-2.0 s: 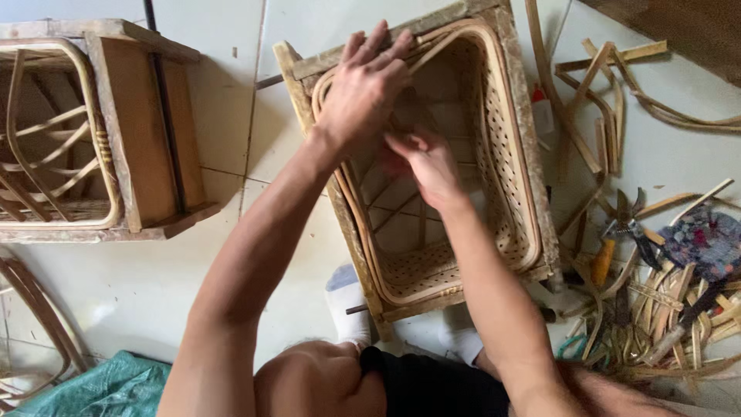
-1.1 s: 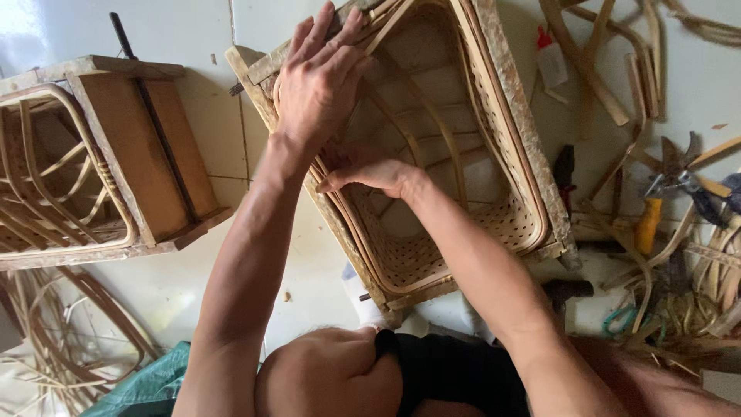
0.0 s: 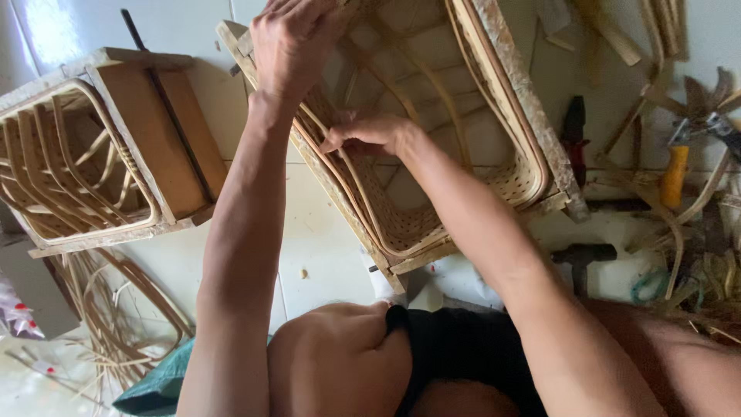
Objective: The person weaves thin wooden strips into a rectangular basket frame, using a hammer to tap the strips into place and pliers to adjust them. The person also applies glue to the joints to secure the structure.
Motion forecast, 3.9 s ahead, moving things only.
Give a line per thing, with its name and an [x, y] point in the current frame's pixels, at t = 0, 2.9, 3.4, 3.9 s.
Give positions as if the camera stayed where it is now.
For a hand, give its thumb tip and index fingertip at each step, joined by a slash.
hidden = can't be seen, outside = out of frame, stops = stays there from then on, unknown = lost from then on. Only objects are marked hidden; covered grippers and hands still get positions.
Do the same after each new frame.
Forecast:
woven basket in wooden mold frame: [405, 104] [389, 119] [385, 120] [392, 118]
left hand: [336, 7]/[333, 10] [331, 2]/outside outside [313, 1]/outside

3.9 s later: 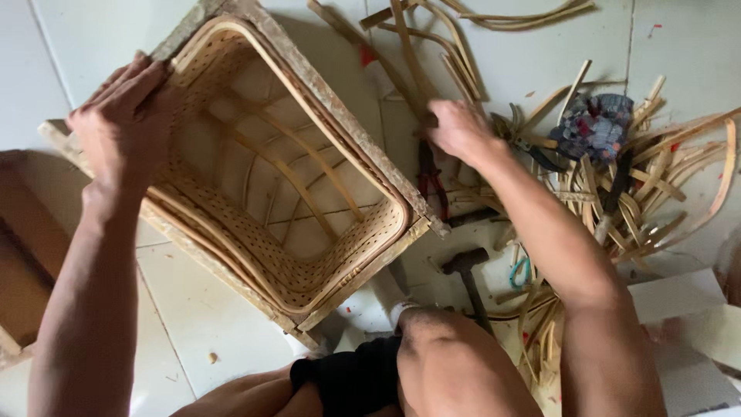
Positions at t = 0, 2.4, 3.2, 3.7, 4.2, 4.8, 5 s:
woven basket in wooden mold frame: [261, 168] [271, 163] [302, 166] [318, 167] [241, 150] [276, 159] [293, 159]
ball-peen hammer: [472, 287] [472, 287] [472, 287] [472, 287] [472, 287] [489, 275] [515, 281]
long arched rattan strip: [527, 21] [332, 152] [360, 160] [338, 121] [242, 99] stops
left hand: [148, 77]/[161, 74] [182, 83]/[180, 73] unknown
right hand: [437, 123]/[433, 107] [208, 82]/[198, 76] [231, 88]/[251, 86] [414, 284]/[412, 260] [434, 183]/[430, 148] [447, 360]/[427, 320] [379, 319]/[374, 281]

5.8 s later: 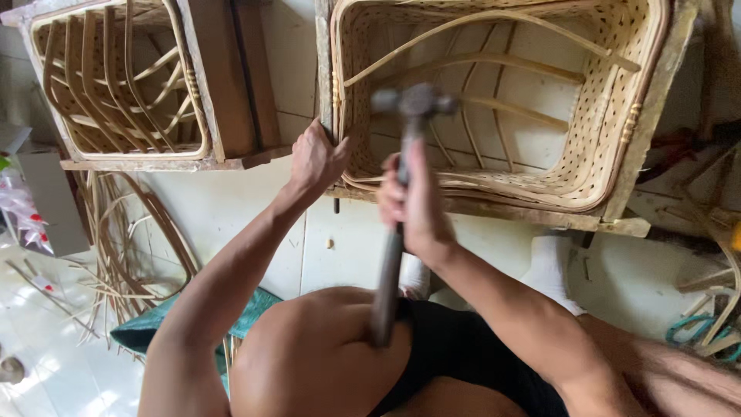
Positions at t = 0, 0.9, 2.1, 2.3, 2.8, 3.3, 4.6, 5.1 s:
woven basket in wooden mold frame: [498, 102] [505, 104] [504, 90] [506, 91] [476, 84] [432, 85] hidden hidden
ball-peen hammer: [402, 185] [399, 190] [387, 168] [399, 166] [398, 26] outside [613, 235] [634, 272]
left hand: [353, 133]/[330, 131] [366, 110]/[331, 126] [351, 127]/[329, 120] [353, 129]/[329, 119] [336, 82]/[311, 53] [443, 12]/outside unknown
right hand: [415, 143]/[386, 170] [397, 206]/[408, 210] [394, 105]/[366, 139] [393, 114]/[370, 148] outside/[366, 6] outside [607, 234]/[592, 237] [613, 283]/[609, 279]

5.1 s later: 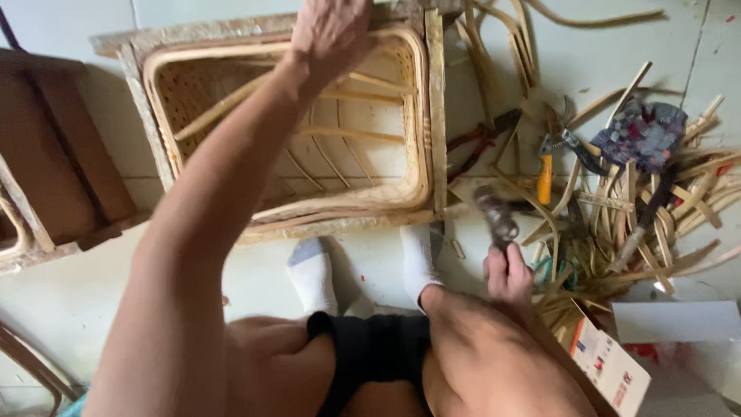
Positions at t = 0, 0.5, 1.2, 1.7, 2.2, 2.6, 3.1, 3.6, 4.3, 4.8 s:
woven basket in wooden mold frame: hidden hidden [318, 129] [293, 130] [291, 130] [289, 126] [283, 130] [289, 129] [290, 128] [295, 128]
ball-peen hammer: [504, 237] [492, 250] [454, 250] stops
red-handled pliers: [480, 141] [480, 141] [486, 142] [474, 168] [334, 111] [315, 99] [327, 107] [323, 104] [428, 126] [483, 131]
right hand: [491, 251]/[489, 249] [481, 256]/[496, 246] [467, 162]/[525, 118] [490, 187]/[478, 181] [388, 134]/[374, 117] [402, 123]/[395, 127] [390, 137]/[377, 124] [402, 110]/[397, 127] [489, 165]/[472, 162] [493, 157]/[512, 155]

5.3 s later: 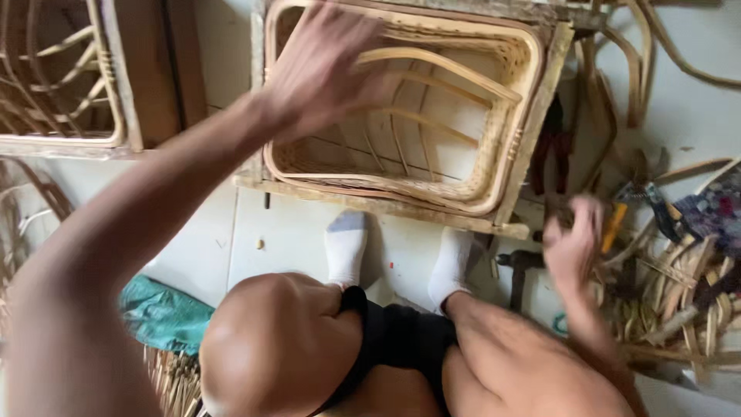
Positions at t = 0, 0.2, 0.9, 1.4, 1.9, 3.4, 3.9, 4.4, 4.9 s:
woven basket in wooden mold frame: [399, 107] [399, 107] [382, 112] [381, 113] [375, 106] [366, 120] [376, 109] [359, 114] [347, 106]
ball-peen hammer: [518, 278] [518, 278] [518, 278] [518, 278] [518, 278] [518, 278] [518, 278] [518, 278] [486, 262]
curved rattan strip: [689, 72] [689, 72] [689, 72] [689, 72] hidden [631, 73] [579, 133] [583, 33] [609, 51]
left hand: [379, 132]/[382, 67] [365, 220]/[374, 158] [369, 218]/[372, 177] [370, 212]/[375, 182] [374, 212]/[371, 183] [254, 140]/[242, 123] [254, 127]/[233, 106] [240, 136]/[222, 113] [222, 123]/[215, 106]
right hand: [558, 214]/[572, 204] [509, 286]/[519, 279] [388, 226]/[391, 183] [391, 221]/[389, 187] [392, 222]/[384, 186] [619, 21]/[619, 14] [418, 340]/[398, 317] [597, 77]/[604, 43] [444, 362]/[445, 334]

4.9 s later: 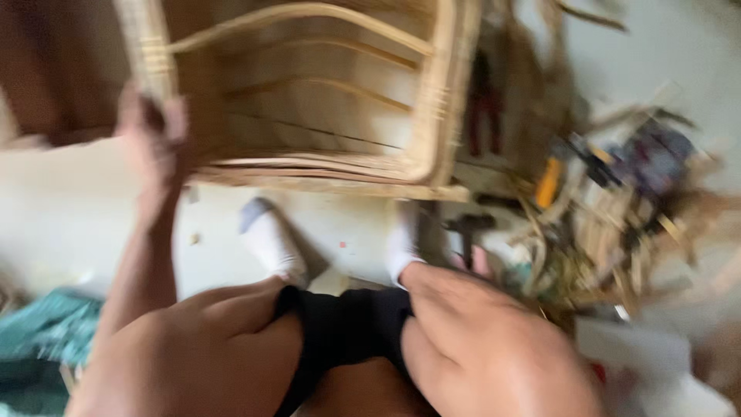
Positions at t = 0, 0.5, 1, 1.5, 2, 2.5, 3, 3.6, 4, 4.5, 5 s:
woven basket in wooden mold frame: [307, 75] [361, 71] [381, 69] [385, 69] [383, 71] [366, 70] [373, 44] [357, 60] [357, 60] [324, 60] [302, 65]
ball-peen hammer: [468, 241] [497, 120] [274, 155] [279, 153] [288, 144] [289, 128] [254, 71] [361, 21] [519, 252] [478, 245] [476, 260]
left hand: [159, 97]/[149, 76] [227, 109]/[197, 111] [234, 103]/[207, 107] [234, 106]/[205, 107] [235, 106]/[210, 110] [236, 95]/[202, 89] [230, 80]/[198, 66] [217, 54]/[190, 33] [210, 49]/[187, 22] [208, 72]/[176, 51] [207, 72]/[196, 58]
right hand: [427, 345]/[427, 317] [537, 45]/[472, 90] [289, 84]/[275, 127] [279, 90]/[262, 129] [283, 78]/[263, 113] [261, 83]/[256, 119] [217, 74]/[253, 85] outside/[314, 22] [421, 301]/[430, 294] [465, 300]/[466, 293] [624, 211]/[640, 203]

